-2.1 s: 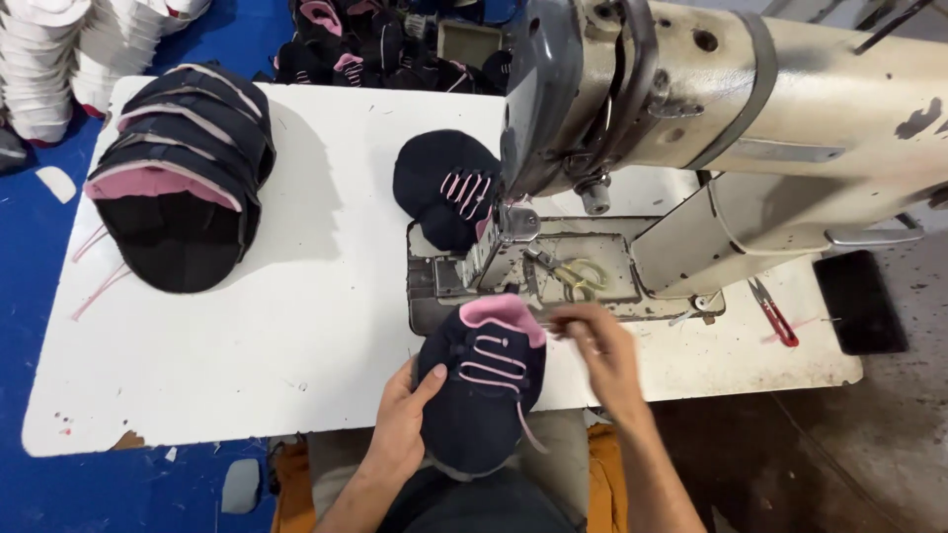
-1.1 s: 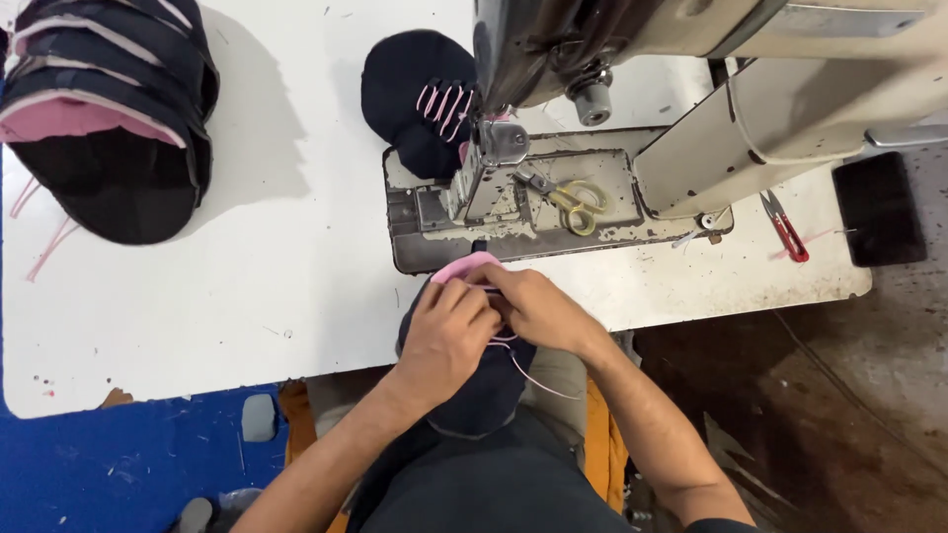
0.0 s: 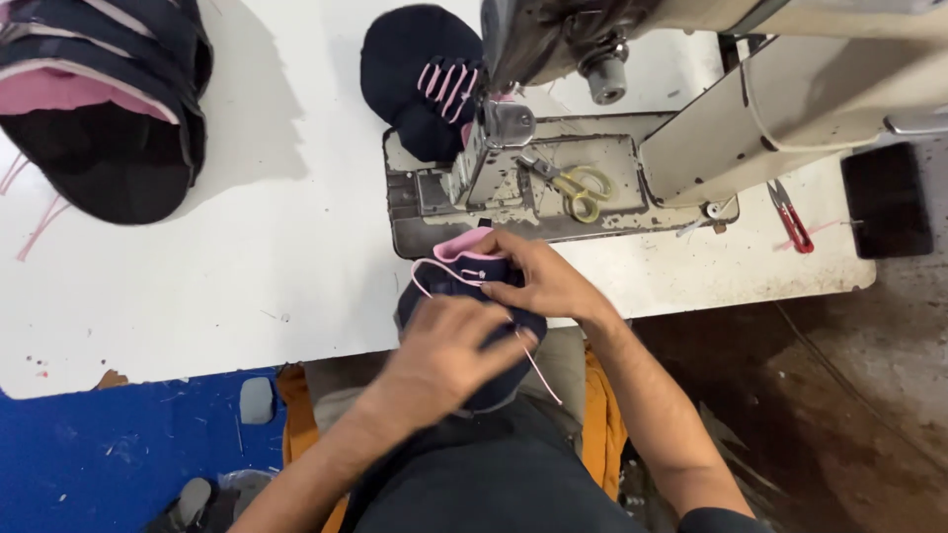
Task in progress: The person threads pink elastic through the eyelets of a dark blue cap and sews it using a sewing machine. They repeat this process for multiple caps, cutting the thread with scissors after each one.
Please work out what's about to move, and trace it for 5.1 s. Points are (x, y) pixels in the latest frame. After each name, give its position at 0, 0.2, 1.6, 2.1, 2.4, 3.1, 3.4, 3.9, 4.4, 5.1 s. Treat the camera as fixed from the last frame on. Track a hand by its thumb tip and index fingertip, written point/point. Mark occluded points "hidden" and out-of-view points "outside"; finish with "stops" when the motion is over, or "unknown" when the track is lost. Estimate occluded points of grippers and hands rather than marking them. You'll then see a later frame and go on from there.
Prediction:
dark blue cap-shaped upper with pink laces: (468, 318) (454, 308) (431, 293) (439, 282) (439, 278) (442, 285) (443, 291) (438, 293) (418, 255) (415, 254)
left hand: (491, 356)/(512, 335) (525, 388)/(528, 375) (336, 199)/(353, 206) (392, 289)/(386, 283) (410, 282)/(401, 281) (411, 272)/(407, 270) (420, 278)/(415, 257) (474, 328)/(475, 321) (433, 312)/(430, 305) (437, 302)/(432, 296)
right hand: (488, 295)/(477, 261) (477, 290)/(466, 258) (460, 308)/(483, 245) (461, 297)/(489, 236) (461, 294)/(495, 237) (457, 302)/(487, 246) (457, 310)/(485, 252) (449, 311)/(459, 237) (463, 277)/(473, 207) (464, 297)/(469, 211)

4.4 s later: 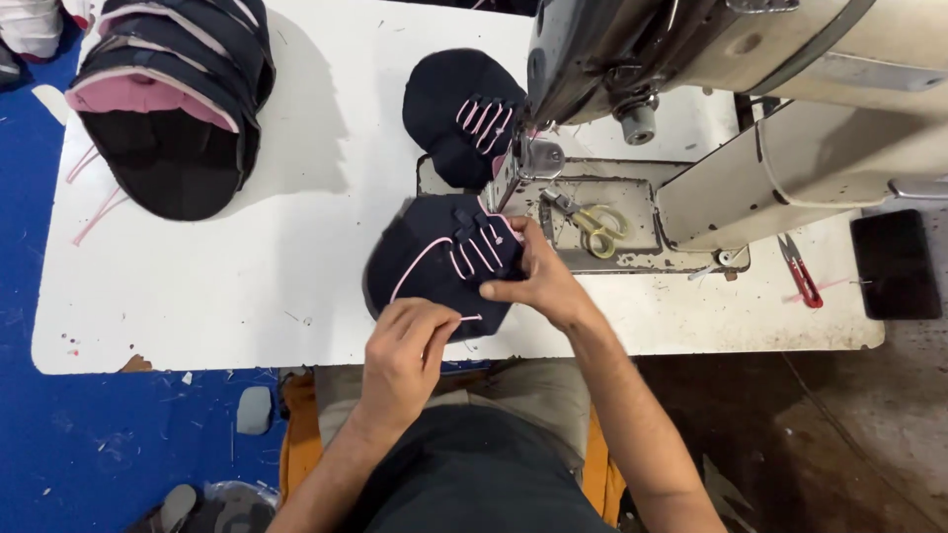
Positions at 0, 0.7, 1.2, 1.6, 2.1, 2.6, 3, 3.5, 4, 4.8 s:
dark blue cap-shaped upper with pink laces: (441, 266) (439, 264) (441, 268) (457, 299) (456, 296) (457, 296) (457, 297) (460, 303) (444, 300) (447, 285)
left hand: (454, 320)/(452, 313) (458, 311)/(454, 304) (488, 315)/(486, 308) (433, 239)/(438, 235) (423, 281)/(417, 279) (429, 276)/(422, 280) (432, 275)/(424, 275) (449, 276)/(441, 263) (522, 365)/(520, 358) (476, 325)/(483, 307)
right hand: (481, 290)/(494, 226) (482, 310)/(491, 229) (488, 279)/(492, 240) (492, 293)/(502, 263) (475, 320)/(494, 266) (473, 320)/(494, 268) (473, 322)/(495, 269) (477, 330)/(492, 271) (484, 313)/(494, 262) (498, 328)/(490, 251)

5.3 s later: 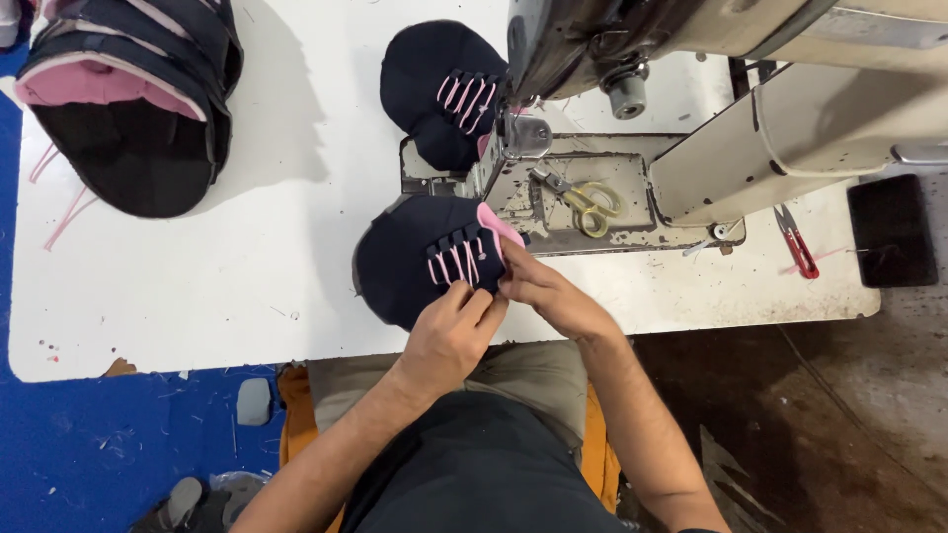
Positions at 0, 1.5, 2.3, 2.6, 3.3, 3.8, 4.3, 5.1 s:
dark blue cap-shaped upper with pink laces: (434, 262) (473, 339) (473, 341) (472, 342) (500, 237) (496, 222) (501, 216) (506, 213)
left hand: (489, 325)/(501, 295) (465, 303)/(464, 279) (472, 309)/(460, 289) (469, 315)/(457, 294) (505, 163)/(495, 155) (498, 142)/(494, 136) (501, 157)/(490, 122) (502, 158)/(492, 123)
right hand: (507, 290)/(493, 236) (490, 312)/(486, 267) (488, 314)/(487, 303) (487, 313)/(489, 301) (537, 159)/(545, 124) (532, 137)/(524, 125) (537, 138)/(540, 112) (823, 142)/(917, 130)

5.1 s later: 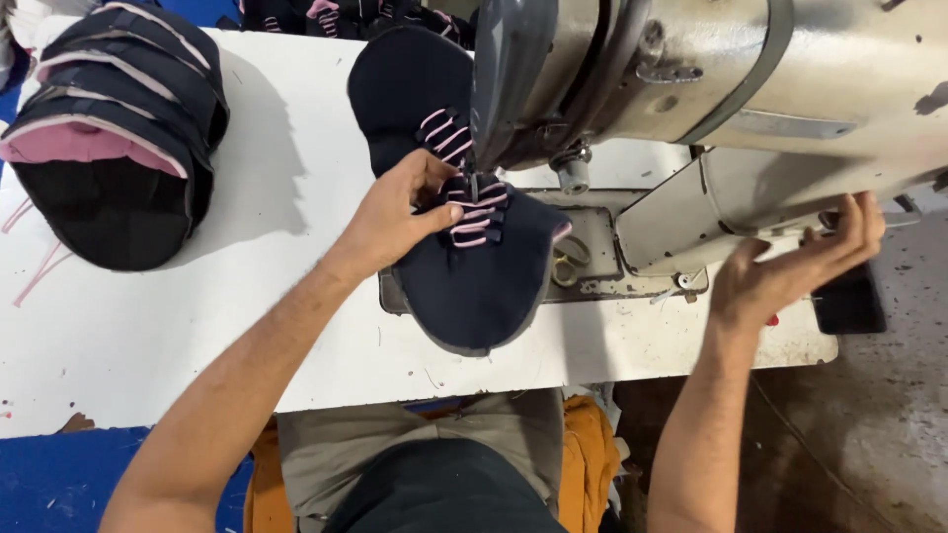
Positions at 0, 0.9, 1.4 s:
dark blue cap-shaped upper with pink laces: (474, 261) (443, 257) (443, 257)
dark blue cap-shaped upper with pink laces: (413, 101) (413, 101) (431, 44)
yellow-handled scissors: (567, 259) (567, 259) (544, 284)
left hand: (460, 214)/(452, 181) (366, 169)/(326, 135) (459, 92)/(446, 74)
right hand: (767, 199)/(844, 193) (593, 261)/(582, 230) (547, 303)/(545, 302)

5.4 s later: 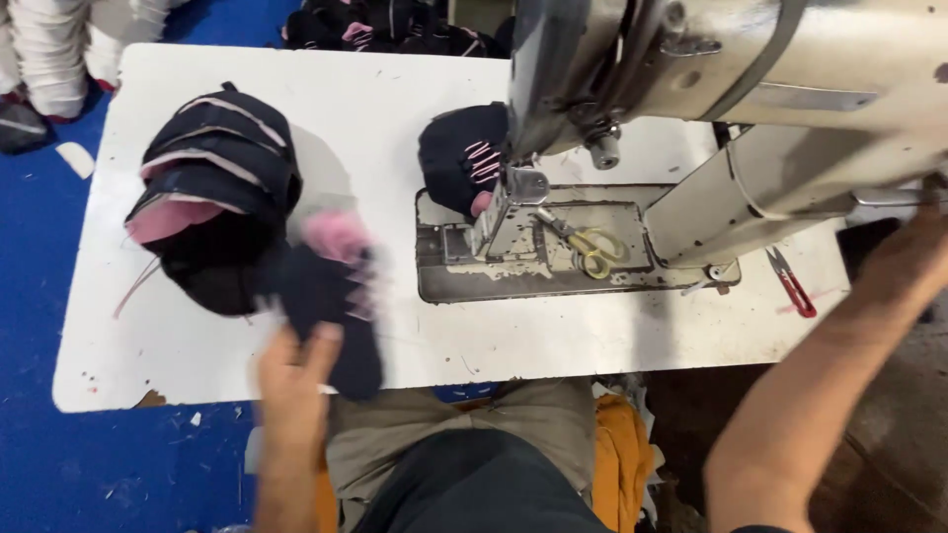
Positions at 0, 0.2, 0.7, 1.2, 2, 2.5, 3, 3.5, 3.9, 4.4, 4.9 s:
dark blue cap-shaped upper with pink laces: (326, 303) (484, 361) (483, 365) (484, 365) (488, 379) (476, 353) (471, 336) (474, 317) (484, 313) (483, 312) (476, 314)
left hand: (329, 331)/(322, 332) (441, 348)/(443, 332) (454, 358)/(450, 330) (494, 352)/(491, 348) (429, 326)/(424, 325) (507, 393)/(518, 377) (448, 298)/(451, 273) (399, 228)/(409, 229) (444, 323)/(445, 312) (440, 316)/(436, 310) (444, 305)/(435, 309)
right hand: (940, 205)/outside (695, 278)/(700, 272) (502, 325)/(493, 311) (503, 337)/(489, 310) (501, 352)/(482, 321) (495, 332)/(480, 296) (484, 309)/(490, 286) (488, 346)/(507, 290) (498, 343)/(519, 299) (497, 341)/(522, 298) (486, 340)/(515, 301)

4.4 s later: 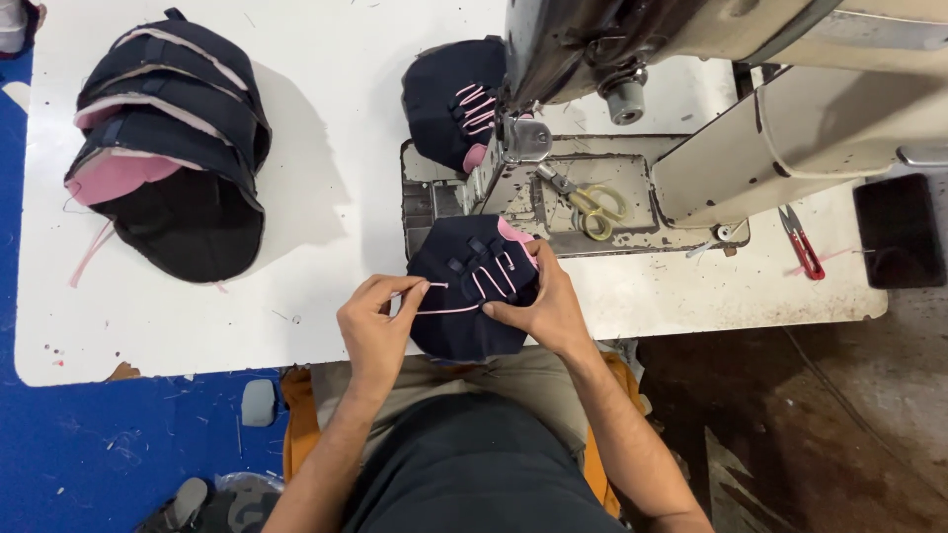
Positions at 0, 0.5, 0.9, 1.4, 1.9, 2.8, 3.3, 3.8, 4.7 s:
dark blue cap-shaped upper with pink laces: (470, 286) (463, 288) (463, 287) (468, 294) (434, 282) (437, 266) (433, 265) (427, 264) (425, 275)
left hand: (422, 285)/(417, 278) (426, 273)/(416, 279) (432, 274)/(423, 279) (446, 280)/(445, 272) (574, 405)/(577, 398) (446, 312)/(445, 312) (456, 306)/(450, 301) (445, 305)/(441, 299) (520, 377)/(522, 357)
right hand: (487, 308)/(511, 260) (475, 308)/(504, 264) (476, 311)/(504, 263) (479, 321)/(496, 266) (463, 299)/(477, 234) (458, 288)/(482, 230) (455, 286)/(478, 229) (471, 307)/(472, 228) (470, 267)/(482, 241)

